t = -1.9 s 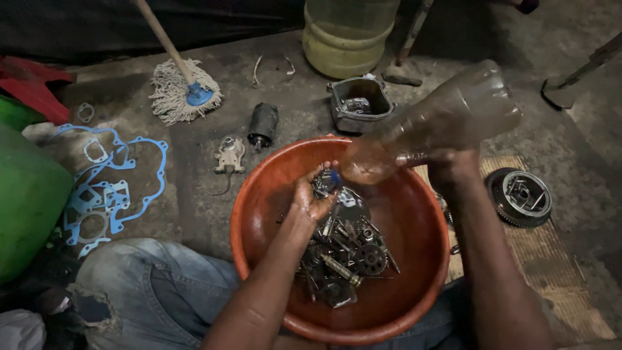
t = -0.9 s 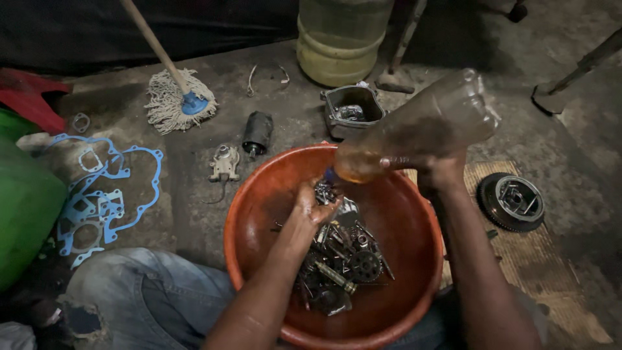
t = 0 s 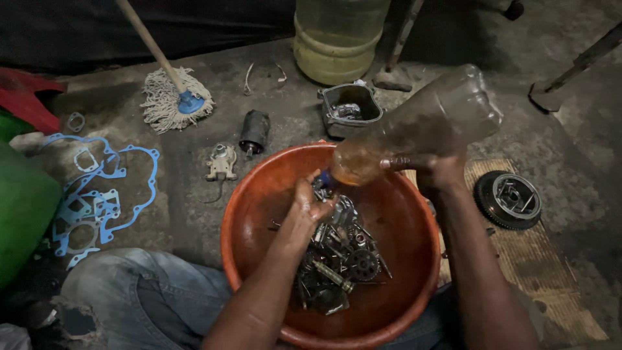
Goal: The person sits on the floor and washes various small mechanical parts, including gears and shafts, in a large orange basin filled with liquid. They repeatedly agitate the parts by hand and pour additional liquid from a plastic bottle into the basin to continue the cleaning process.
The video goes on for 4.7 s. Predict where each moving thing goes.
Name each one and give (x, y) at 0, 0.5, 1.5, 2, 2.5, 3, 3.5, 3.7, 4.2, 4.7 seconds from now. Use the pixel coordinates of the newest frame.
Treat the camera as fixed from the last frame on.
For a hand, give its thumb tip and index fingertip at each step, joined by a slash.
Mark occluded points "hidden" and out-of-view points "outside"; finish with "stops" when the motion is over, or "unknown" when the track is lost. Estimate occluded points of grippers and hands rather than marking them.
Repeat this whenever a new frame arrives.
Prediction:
handful of small metal bolts: (323, 191) (324, 187) (316, 181) (329, 180) (324, 180) (316, 192) (324, 179) (328, 187) (414, 183) (439, 191)
left hand: (317, 172)/(325, 171) (316, 175)/(323, 169) (313, 163)/(318, 161) (326, 163)/(340, 164) (324, 162)/(331, 166) (314, 176)/(321, 179) (324, 159)/(330, 166) (328, 166)/(335, 172) (420, 167)/(423, 171) (452, 173)/(440, 174)
right hand: (436, 130)/(428, 117) (418, 142)/(424, 118) (423, 136)/(423, 115) (428, 125)/(418, 116) (440, 115)/(413, 118) (427, 136)/(407, 137) (358, 191)/(356, 186) (369, 194)/(366, 183) (461, 159)/(457, 164) (497, 157)/(502, 165)

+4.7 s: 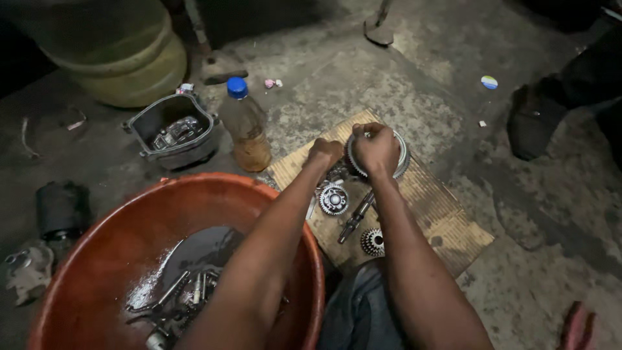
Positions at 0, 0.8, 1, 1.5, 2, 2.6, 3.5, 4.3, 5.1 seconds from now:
handful of small metal bolts: (333, 167) (346, 170) stops
small metal coil springs: hidden hidden hidden hidden hidden hidden hidden (180, 274) (181, 258)
long curved black strip: (148, 313) (148, 313) (148, 313) hidden hidden hidden (87, 333) (67, 327) (67, 327)
left hand: (336, 148)/(329, 151) (213, 221)/(216, 213) (166, 267)/(178, 247) (193, 277)/(199, 267) (194, 268)/(196, 261) (200, 305)/(211, 295) (130, 317)/(147, 309) (180, 256)/(190, 260) (163, 239)/(191, 236)
right hand: (357, 127)/(366, 131) (243, 227)/(253, 213) (245, 247)/(227, 232) (238, 260)/(240, 251) (241, 276)/(240, 268) (219, 237)/(221, 237) (228, 286)/(221, 279) (192, 257)/(196, 254) (202, 239)/(200, 233)

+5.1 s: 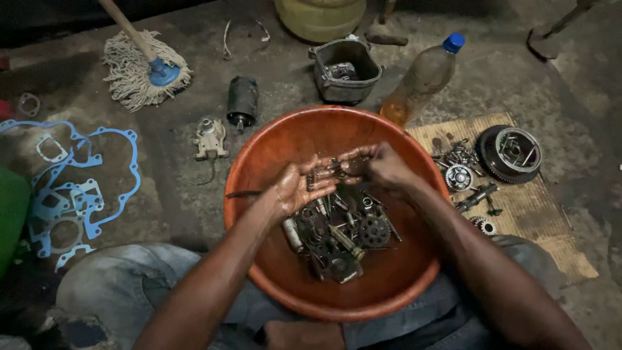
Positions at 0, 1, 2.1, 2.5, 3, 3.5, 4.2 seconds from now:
flat sprocket with holes: (373, 231) (373, 231) (373, 211) (371, 204) (324, 169) (334, 169) (330, 160)
small metal coil springs: (321, 176) (312, 177) (298, 172) (297, 173) (301, 173) (310, 169) hidden
left hand: (312, 154)/(330, 162) (308, 157)/(313, 162) (304, 149)/(304, 162) (304, 155)/(305, 158) (303, 156)/(307, 159) (334, 175)/(326, 176) (315, 140)/(321, 165)
right hand: (348, 165)/(343, 161) (356, 157)/(340, 148) (388, 219)/(382, 220) (386, 193)/(377, 198) (324, 172)/(328, 160) (349, 170)/(344, 160) (348, 158)/(343, 153)

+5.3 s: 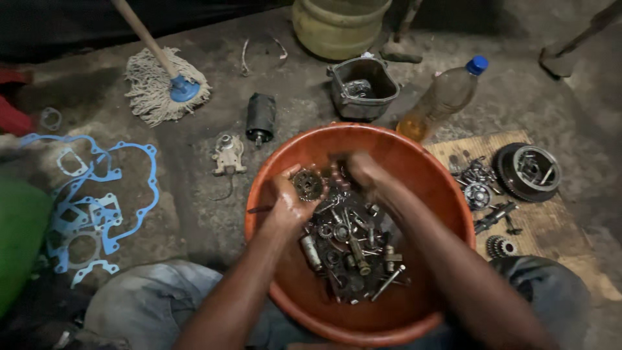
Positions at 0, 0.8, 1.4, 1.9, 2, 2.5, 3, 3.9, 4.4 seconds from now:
flat sprocket with holes: (307, 185) (338, 193) (340, 197) (315, 189) (318, 192) (325, 195) (340, 193) (322, 199) (323, 197)
left hand: (298, 164)/(310, 165) (338, 183)/(360, 182) (333, 177)/(352, 181) (304, 165)/(325, 169) (309, 164)/(330, 169) (320, 162)/(336, 171) (326, 162)/(355, 170) (331, 168)/(347, 179) (329, 155)/(364, 173)
right hand: (334, 153)/(330, 167) (341, 169)/(347, 141) (364, 158)/(371, 163) (349, 162)/(342, 170) (345, 163)/(332, 164) (322, 216)/(332, 217) (327, 208)/(333, 176) (337, 221)/(318, 196) (341, 222)/(334, 198)

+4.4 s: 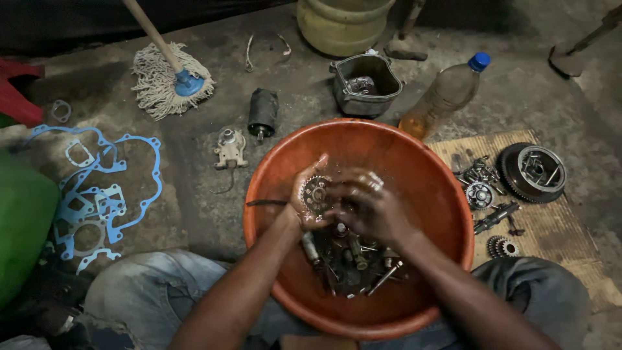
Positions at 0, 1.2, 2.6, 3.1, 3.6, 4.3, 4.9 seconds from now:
clear plastic bottle with blue cap: (444, 97) (444, 97) (445, 113) (457, 117) (452, 115) (446, 114) (440, 110)
flat sprocket with holes: (317, 193) (321, 190) (334, 181) (332, 181) (334, 180) (307, 178) (314, 178)
small metal coil springs: hidden (328, 192) hidden hidden hidden (329, 179) (339, 184)
left hand: (325, 152)/(358, 171) (313, 156)/(331, 173) (317, 152)/(344, 170) (310, 153)/(341, 169) (315, 156)/(343, 166) (307, 160)/(337, 161) (310, 151)/(351, 164)
right hand: (334, 219)/(328, 195) (353, 177)/(357, 162) (430, 138)/(445, 112) (451, 129)/(457, 111) (447, 130)/(448, 114) (442, 144)/(437, 121) (443, 123)/(448, 105)

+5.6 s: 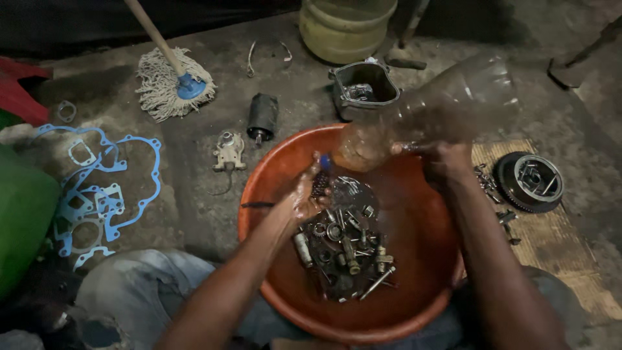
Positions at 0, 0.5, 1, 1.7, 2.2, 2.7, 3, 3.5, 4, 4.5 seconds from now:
clear plastic bottle with blue cap: (426, 116) (450, 109) (448, 109) (453, 102) (462, 99) (441, 108) (444, 100) (433, 98) (446, 99) (446, 99)
flat sprocket with holes: (319, 185) (336, 174) (341, 183) (344, 162) (356, 147) (363, 153) (352, 162) (349, 165) (393, 163) hidden
small metal coil springs: (321, 187) (335, 186) hidden hidden hidden hidden hidden hidden hidden hidden
left hand: (316, 154)/(328, 174) (334, 148)/(342, 164) (344, 165)/(346, 166) (343, 152)/(344, 143) (362, 146)/(360, 143) (356, 148)/(344, 142) (334, 163)/(334, 164) (337, 167)/(339, 162) (388, 155)/(381, 157) (500, 160)/(500, 151)
right hand: (427, 143)/(436, 115) (436, 142)/(456, 106) (454, 140)/(462, 109) (454, 138)/(474, 99) (466, 102)/(442, 97) (468, 87)/(443, 103) (467, 85)/(438, 99) (443, 112)/(422, 115) (457, 147)/(456, 136) (556, 143)/(558, 142)

